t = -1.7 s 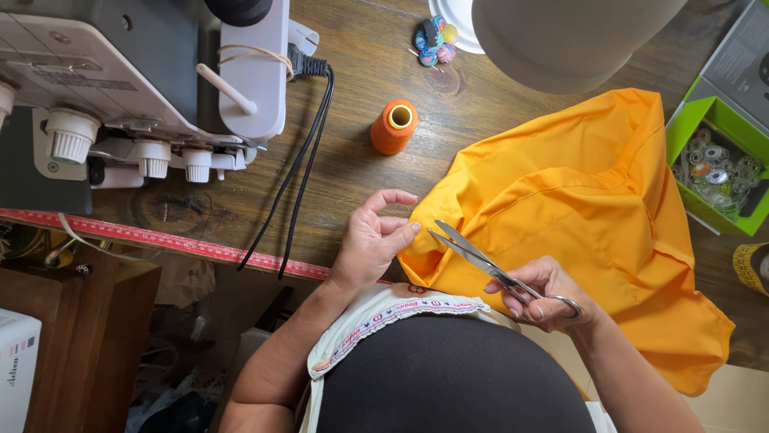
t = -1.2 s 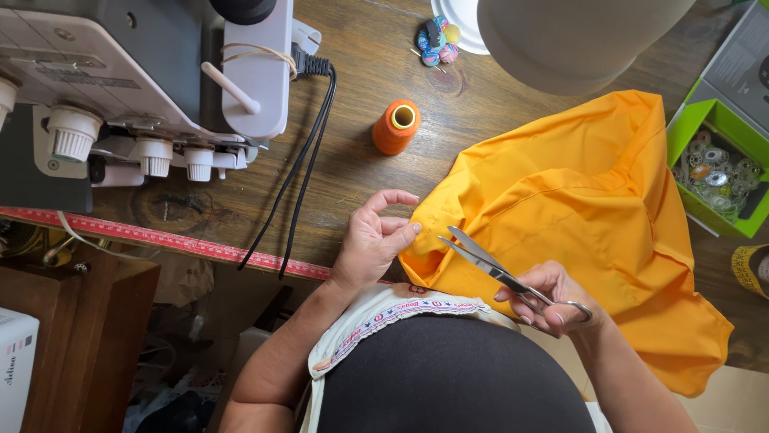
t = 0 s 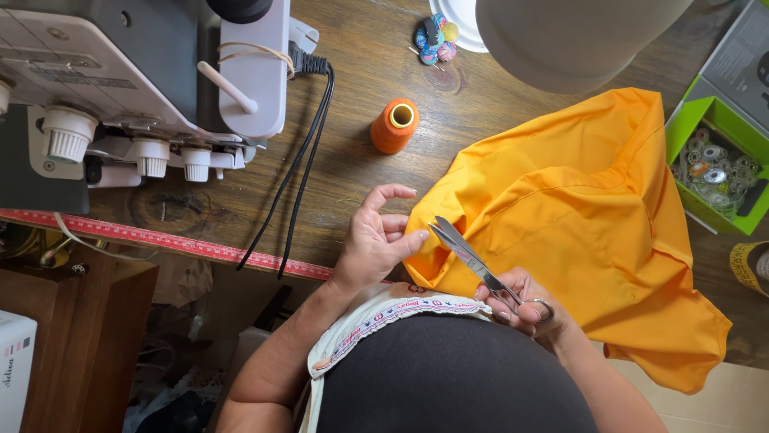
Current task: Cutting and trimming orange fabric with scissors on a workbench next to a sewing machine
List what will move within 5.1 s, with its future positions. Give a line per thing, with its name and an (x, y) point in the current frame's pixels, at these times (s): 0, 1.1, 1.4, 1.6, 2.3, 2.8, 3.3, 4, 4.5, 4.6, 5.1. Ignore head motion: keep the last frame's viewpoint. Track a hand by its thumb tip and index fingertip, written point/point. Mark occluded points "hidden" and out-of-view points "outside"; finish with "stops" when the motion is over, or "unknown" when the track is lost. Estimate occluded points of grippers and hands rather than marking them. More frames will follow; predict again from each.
metal scissors: (485, 275) (497, 257) (493, 256) (493, 257) (515, 162) (497, 91) (492, 94) stops
orange fabric: (577, 227) (575, 226) (577, 226) (577, 226) (587, 241) (561, 224) (579, 228) stops
left hand: (425, 234)/(414, 195) (418, 230)/(421, 191) (420, 234)/(425, 193) (418, 233)/(425, 194) (420, 233)/(413, 190) (414, 223)/(417, 191) (420, 223)/(424, 188) (418, 219)/(424, 189) (423, 218)/(426, 195) (421, 217)/(426, 197) (406, 228)/(420, 198)
right hand: (529, 320)/(478, 297) (523, 272)/(513, 250) (516, 275)/(507, 248) (517, 272)/(506, 248) (508, 209)/(530, 168) (501, 124)/(489, 113) (451, 235)/(444, 229) (448, 224)/(444, 216) (460, 215)/(457, 222) (471, 206)/(468, 212) (428, 234)/(425, 232)

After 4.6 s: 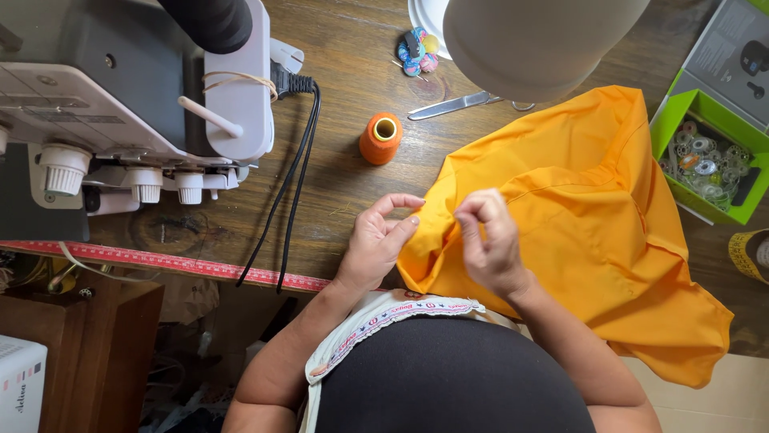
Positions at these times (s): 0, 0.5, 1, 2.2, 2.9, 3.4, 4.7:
left hand: (417, 223)/(421, 203) (403, 234)/(415, 204) (404, 233)/(413, 210) (408, 226)/(401, 206) (412, 244)/(419, 211) (426, 268)/(413, 268) (410, 234)/(395, 262)
right hand: (464, 210)/(462, 216) (424, 240)/(420, 238) (462, 193)/(455, 194) (432, 242)/(429, 237) (436, 223)/(432, 202) (451, 223)/(449, 226) (438, 203)/(441, 205)

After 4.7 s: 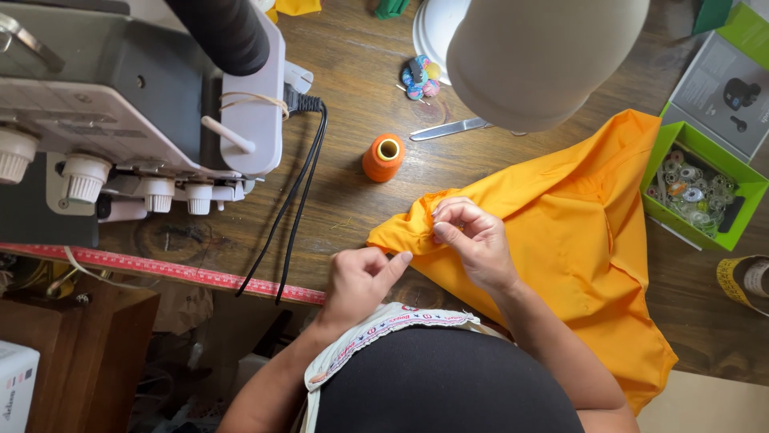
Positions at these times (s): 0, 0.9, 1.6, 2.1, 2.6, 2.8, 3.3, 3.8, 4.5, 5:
metal scissors: (472, 124) (477, 125) (484, 214) (475, 256) (475, 253) (472, 252) (467, 249) (491, 125) (461, 115) (461, 115)
orange fabric: (562, 243) (546, 245) (554, 250) (551, 235) (553, 233) (552, 230) (552, 231) (550, 241) (563, 243) (550, 263)
left hand: (408, 251)/(393, 278) (406, 232)/(408, 233) (399, 235)/(402, 233) (399, 237)/(403, 237) (397, 239)/(400, 240) (397, 241)/(400, 241) (397, 246)/(399, 248) (358, 231)/(347, 198) (405, 241)/(411, 241) (422, 251)/(421, 267)
right hand: (436, 222)/(438, 223) (506, 111)/(502, 101) (523, 241)/(489, 207) (512, 264)/(494, 247) (519, 258)/(493, 242) (514, 255)/(487, 240) (502, 257)/(488, 244) (522, 153)/(523, 115) (474, 228)/(462, 224) (504, 227)/(508, 240)

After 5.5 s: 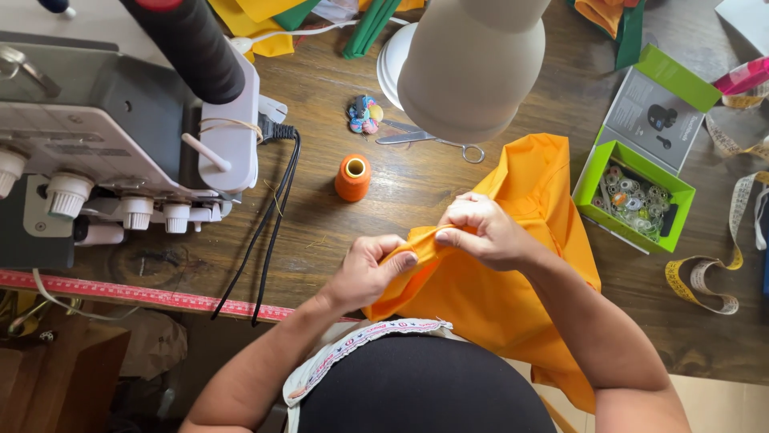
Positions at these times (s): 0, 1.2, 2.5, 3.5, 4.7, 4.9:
metal scissors: (429, 137) (429, 137) (429, 137) (429, 137) (408, 122) (475, 156)
orange fabric: (511, 271) (512, 253) (514, 256) (509, 254) (488, 251) (493, 251)
left hand: (415, 255)/(415, 266) (398, 229)/(399, 217) (393, 244)/(401, 228) (399, 261)/(395, 218) (379, 234)/(383, 218) (383, 243)/(384, 219)
right hand: (435, 233)/(444, 242) (423, 240)/(423, 235) (432, 245)/(431, 245) (402, 249)/(397, 239) (488, 149)/(494, 153) (501, 184)/(487, 163)

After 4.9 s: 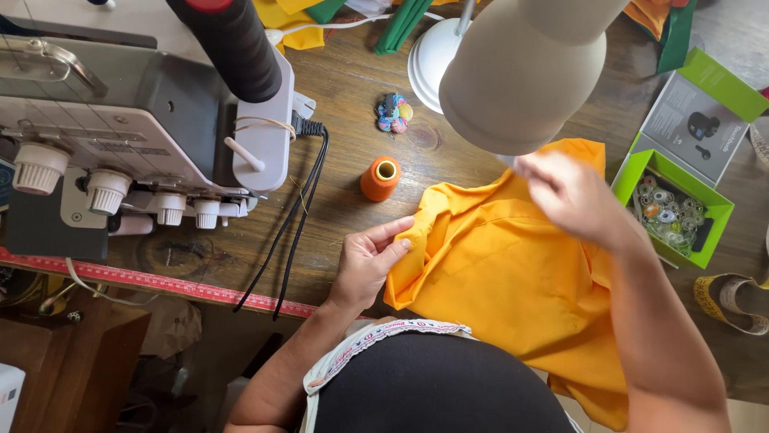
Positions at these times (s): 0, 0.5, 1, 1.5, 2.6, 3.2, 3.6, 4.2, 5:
metal scissors: (509, 160) (479, 270) (479, 268) (480, 268) (439, 135) stops
orange fabric: (523, 259) (534, 257) (536, 256) (537, 255) (537, 251) (540, 255) (538, 258) (537, 255) (529, 260)
left hand: (410, 244)/(412, 219) (418, 247)/(414, 211) (415, 249)/(411, 211) (413, 247)/(408, 213) (424, 248)/(418, 216) stops
right hand: (535, 190)/(521, 167) (484, 293)/(491, 261) (486, 283)/(487, 257) (487, 279)/(486, 256) (431, 247)/(428, 241) (440, 237)/(427, 209) (438, 250)/(433, 246) (456, 225)/(453, 224) (468, 192)/(467, 195)

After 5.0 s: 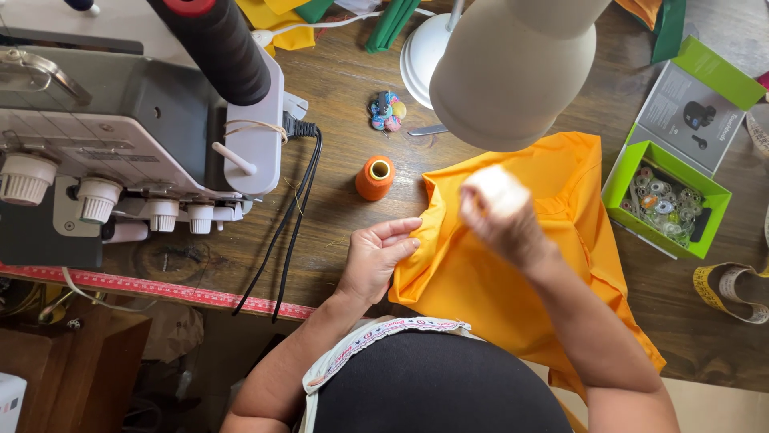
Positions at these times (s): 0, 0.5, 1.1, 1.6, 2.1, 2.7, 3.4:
metal scissors: (434, 130) (434, 130) (470, 195) (452, 269) (498, 258) (470, 259) (470, 255)
orange fabric: (529, 255) (508, 252) (518, 257) (539, 257) (539, 253) (535, 245) (536, 243)
left hand: (424, 243)/(421, 219) (418, 241)/(415, 217) (424, 241)/(417, 215) (420, 245)/(415, 222) (411, 240)/(408, 218) (410, 243)/(409, 205) (405, 246)/(392, 198)
right hand: (465, 187)/(465, 191) (483, 143)/(480, 137) (478, 217)/(470, 201) (461, 251)/(441, 255) (484, 302)/(484, 254) (469, 290)/(479, 250) (477, 271)/(478, 247)

